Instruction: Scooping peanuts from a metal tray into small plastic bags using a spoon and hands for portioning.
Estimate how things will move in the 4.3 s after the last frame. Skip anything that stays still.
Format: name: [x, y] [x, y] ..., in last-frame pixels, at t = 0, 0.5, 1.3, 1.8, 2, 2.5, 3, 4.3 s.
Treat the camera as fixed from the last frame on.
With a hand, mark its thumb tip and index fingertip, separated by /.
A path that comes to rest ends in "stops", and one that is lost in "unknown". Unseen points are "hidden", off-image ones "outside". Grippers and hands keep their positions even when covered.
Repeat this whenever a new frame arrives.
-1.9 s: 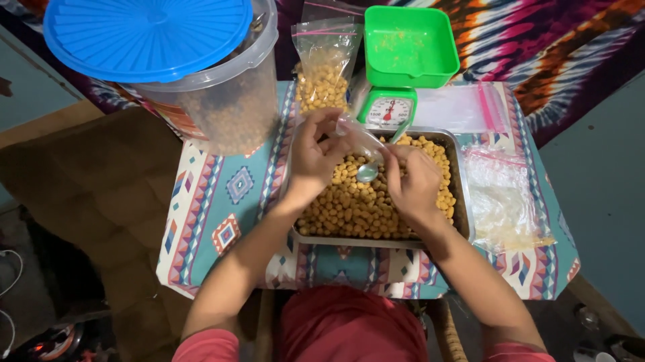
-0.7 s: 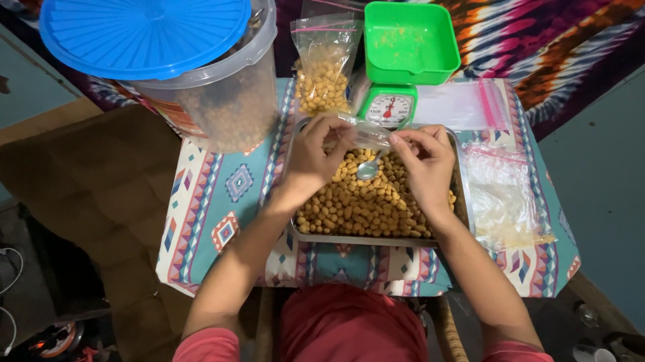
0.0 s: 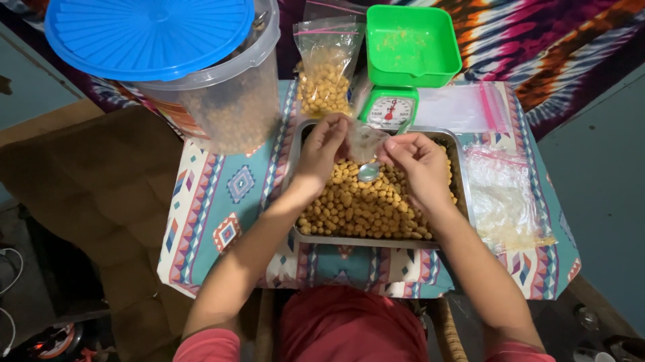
small clear plastic bag: [364, 142] [374, 145] [382, 147] [374, 147] [369, 149] [370, 146] [374, 141] [366, 136]
left hand: [342, 122]/[351, 123] [355, 133]/[359, 137] [350, 135]/[354, 135] [347, 141]/[352, 140] [344, 146]/[346, 144] [346, 146]/[344, 137] [337, 128]/[341, 116] [338, 137]/[336, 134]
right hand: [386, 141]/[389, 139] [405, 136]/[398, 135] [411, 132]/[401, 129] [410, 149]/[413, 122] [408, 153]/[409, 124] [414, 148]/[409, 127] [409, 148]/[411, 126] [396, 148]/[394, 127]

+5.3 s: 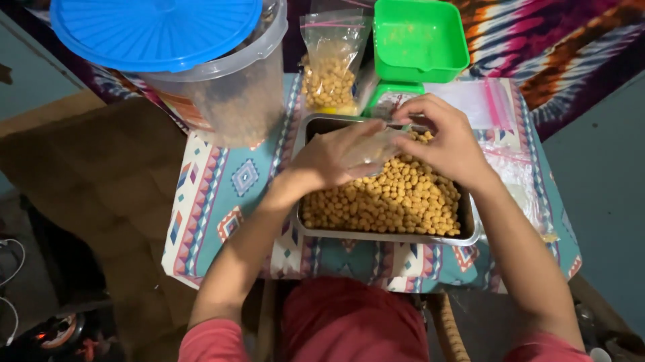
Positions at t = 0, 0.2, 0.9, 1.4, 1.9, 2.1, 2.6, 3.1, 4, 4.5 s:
small clear plastic bag: [374, 149] [371, 139] [368, 148] [342, 117] [353, 120] [348, 117] [346, 118] [345, 115] [339, 112] [305, 85]
metal spoon: [378, 159] [378, 159] [386, 149] [390, 144] [402, 131] [394, 133] [391, 137] [399, 138] [433, 100] [342, 148]
left hand: [378, 169]/[381, 124] [381, 159]/[383, 129] [386, 180]/[384, 121] [377, 138]/[341, 87] [370, 153]/[351, 100] [380, 144]/[363, 101] [368, 149]/[347, 100] [364, 141]/[349, 103] [350, 115]/[349, 117] [321, 96]/[306, 70]
right hand: [391, 143]/[396, 116] [388, 148]/[388, 144] [373, 159]/[368, 152] [389, 133]/[413, 131] [422, 108]/[410, 116] [415, 117]/[404, 126] [413, 113]/[404, 128] [429, 107]/[414, 119] [483, 113]/[468, 106] [350, 162]/[339, 153]

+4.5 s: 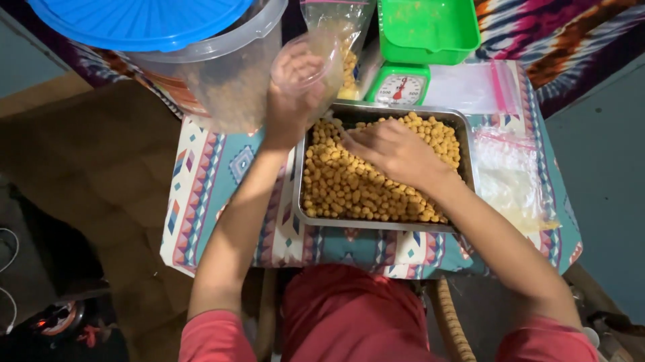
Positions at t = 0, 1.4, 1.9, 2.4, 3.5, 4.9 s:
small clear plastic bag: [310, 68] [371, 116] [368, 118] [371, 120] [367, 117] [351, 105]
metal spoon: [348, 136] [467, 133] [388, 132] [463, 111] [436, 123] [407, 109]
left hand: [327, 81]/[312, 52] [373, 132]/[370, 98] [381, 148]/[371, 84] [377, 147]/[375, 102] [374, 141]/[366, 96] [365, 136]/[346, 93]
right hand: [356, 151]/[345, 141] [509, 147]/[488, 142] [386, 142]/[379, 134] [529, 106]/[501, 106] [472, 90]/[452, 102] [436, 91]/[421, 98]

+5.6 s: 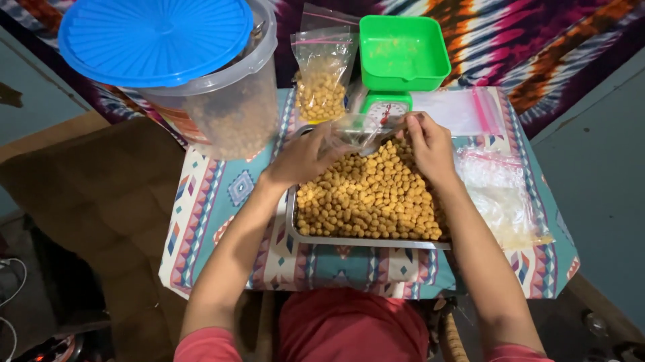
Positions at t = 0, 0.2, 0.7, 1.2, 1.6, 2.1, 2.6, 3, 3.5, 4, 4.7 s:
metal spoon: [389, 133] [391, 134] [390, 147] [388, 156] [403, 141] [401, 144] [387, 156] [388, 157] [410, 134] [431, 118] [391, 145]
coated peanut: hidden hidden hidden hidden hidden hidden hidden [363, 187] [374, 149] hidden hidden
right hand: [410, 118]/[399, 125] [414, 115]/[402, 124] [412, 117]/[399, 131] [404, 122]/[394, 137] [436, 108]/[421, 115] [422, 113]/[409, 129] [401, 125]/[392, 143] [402, 122]/[392, 138] [456, 103]/[433, 110] [485, 113]/[460, 111] [412, 118]/[399, 131]

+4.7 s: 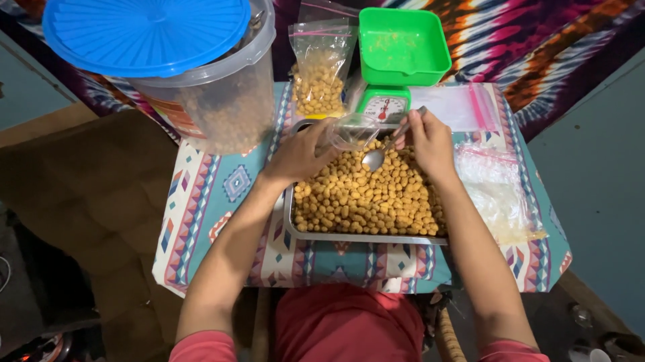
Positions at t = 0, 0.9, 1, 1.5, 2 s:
metal spoon: [392, 141] [384, 158] [387, 153] [402, 135] [402, 124]
coated peanut: hidden [359, 187] [359, 181] [369, 155] [364, 133]
right hand: [413, 113]/[399, 127] [396, 122]/[391, 142] [402, 116]/[396, 137] [437, 102]/[420, 114] [439, 104]/[427, 112]

